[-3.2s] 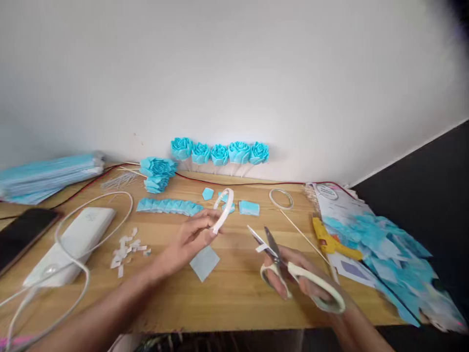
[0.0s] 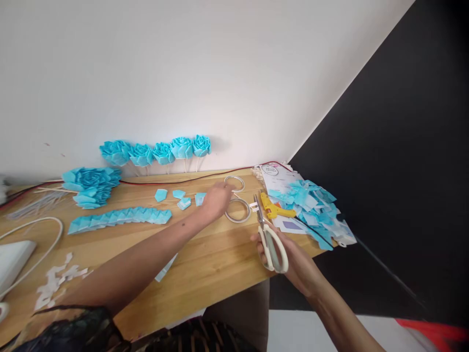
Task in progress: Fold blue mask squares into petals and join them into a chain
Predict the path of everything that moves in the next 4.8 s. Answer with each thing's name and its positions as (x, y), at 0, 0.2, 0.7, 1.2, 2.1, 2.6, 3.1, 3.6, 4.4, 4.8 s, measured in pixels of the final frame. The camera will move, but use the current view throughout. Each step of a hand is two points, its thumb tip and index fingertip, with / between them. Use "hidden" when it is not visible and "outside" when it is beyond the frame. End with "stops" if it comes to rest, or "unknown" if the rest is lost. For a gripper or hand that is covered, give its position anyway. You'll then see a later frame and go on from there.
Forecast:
white-handled scissors: (268, 237) (263, 240) (210, 240) (204, 256) stops
blue and white mask square: (166, 268) (166, 268) (166, 268) (166, 268) (149, 238) (141, 226) (145, 225) (147, 223) (151, 218) (148, 223)
left hand: (236, 193)/(242, 191) (211, 178)/(219, 172) (142, 230)/(152, 224) (144, 227)/(159, 222) (145, 236)/(152, 214) (134, 222)/(141, 209) (138, 226)/(147, 213) (144, 231)/(147, 209) (139, 226)/(148, 230) (141, 227)/(140, 244)
right hand: (275, 229)/(258, 223) (277, 240)/(255, 232) (216, 228)/(222, 246) (191, 231)/(190, 234) (146, 219)/(134, 217) (159, 225)/(145, 226) (156, 224)/(157, 225) (157, 225)/(154, 211) (152, 229)/(146, 218) (152, 222)/(147, 215)

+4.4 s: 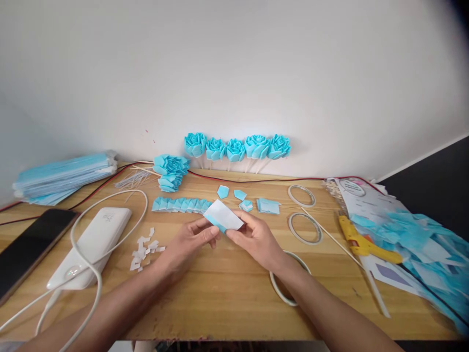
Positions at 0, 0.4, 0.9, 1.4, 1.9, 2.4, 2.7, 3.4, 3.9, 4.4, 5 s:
blue and white mask square: (223, 217) (219, 222) (227, 240) (228, 237) (222, 227) (223, 224) (223, 223) (215, 217) stops
left hand: (220, 226)/(223, 231) (218, 226)/(213, 243) (227, 243)/(217, 259) (226, 239)/(221, 254) (221, 230)/(212, 246) (215, 223)/(208, 243) (210, 219)/(207, 239) (212, 219)/(207, 231) (217, 224)/(213, 237) (219, 228)/(216, 242) (222, 232)/(212, 243)
right hand: (227, 232)/(220, 217) (229, 225)/(222, 214) (223, 237)/(220, 229) (230, 224)/(224, 223) (228, 228)/(222, 213) (224, 238)/(220, 207) (224, 237)/(220, 207) (239, 227)/(231, 201) (227, 235)/(224, 237) (229, 226)/(230, 226) (228, 228)/(220, 216)

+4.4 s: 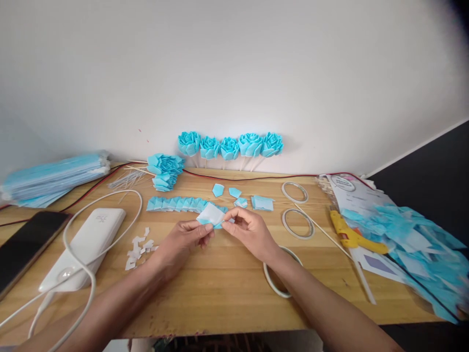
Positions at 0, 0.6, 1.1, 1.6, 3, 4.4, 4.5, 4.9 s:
blue and white mask square: (212, 215) (213, 217) (218, 218) (218, 222) (223, 236) (221, 232) (220, 233) (221, 225)
left hand: (214, 226)/(211, 239) (216, 229)/(208, 240) (213, 225)/(207, 235) (213, 223)/(204, 239) (220, 235)/(218, 245) (217, 228)/(212, 240) (219, 230)/(215, 240) (215, 224)/(211, 239)
right hand: (223, 223)/(224, 223) (222, 225)/(215, 214) (221, 228)/(227, 232) (220, 232)/(218, 233) (220, 231)/(214, 213) (223, 231)/(219, 213) (222, 230)/(217, 215) (235, 214)/(233, 204)

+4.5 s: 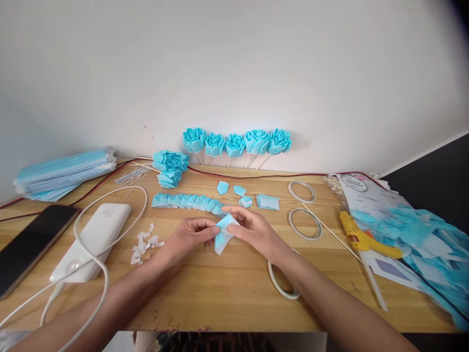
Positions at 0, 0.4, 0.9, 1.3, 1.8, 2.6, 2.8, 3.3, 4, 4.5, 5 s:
blue and white mask square: (224, 232) (225, 224) (225, 217) (224, 217) (224, 217) (228, 236) (223, 238) (222, 238) (221, 235) (224, 234) (228, 228)
left hand: (223, 228)/(218, 239) (219, 222)/(215, 237) (218, 219)/(213, 237) (218, 220)/(212, 234) (220, 222)/(215, 234) (225, 233)/(218, 248) (222, 228)/(213, 246) (223, 228)/(214, 245) (221, 225)/(215, 242) (221, 228)/(221, 237) (225, 235)/(225, 241)
right hand: (226, 228)/(221, 213) (239, 213)/(237, 203) (221, 231)/(218, 228) (226, 229)/(236, 237) (228, 227)/(237, 237) (228, 224)/(229, 227) (231, 227)/(228, 228) (237, 228)/(224, 232) (224, 231)/(230, 240) (225, 233)/(232, 239) (231, 232)/(240, 239)

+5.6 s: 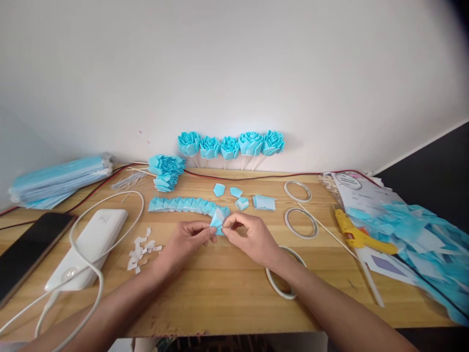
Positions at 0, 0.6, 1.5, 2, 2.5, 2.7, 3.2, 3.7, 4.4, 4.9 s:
blue and white mask square: (218, 220) (220, 224) (224, 223) (223, 236) (218, 232) (217, 229) (217, 228) (217, 229) (217, 228) (219, 232)
right hand: (225, 229)/(225, 233) (226, 222)/(222, 217) (227, 222)/(233, 229) (219, 235)/(222, 236) (259, 190)/(258, 198) (262, 198)/(260, 205) (260, 229)/(256, 229) (259, 227)/(256, 230) (261, 226)/(256, 211) (219, 233)/(221, 237)

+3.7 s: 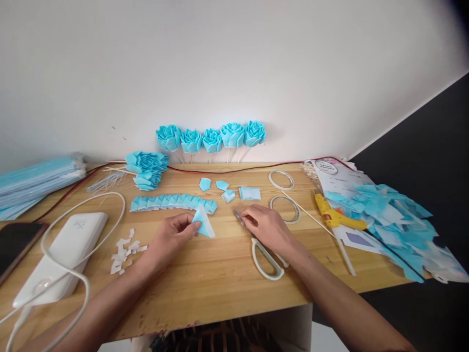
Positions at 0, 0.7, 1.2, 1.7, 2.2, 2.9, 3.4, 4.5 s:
right hand: (245, 217)/(243, 221) (247, 215)/(241, 202) (204, 226)/(207, 230) (214, 216)/(207, 213) (206, 230)/(202, 233) (209, 232)/(203, 217) (205, 229)/(201, 232) (204, 225)/(206, 223)

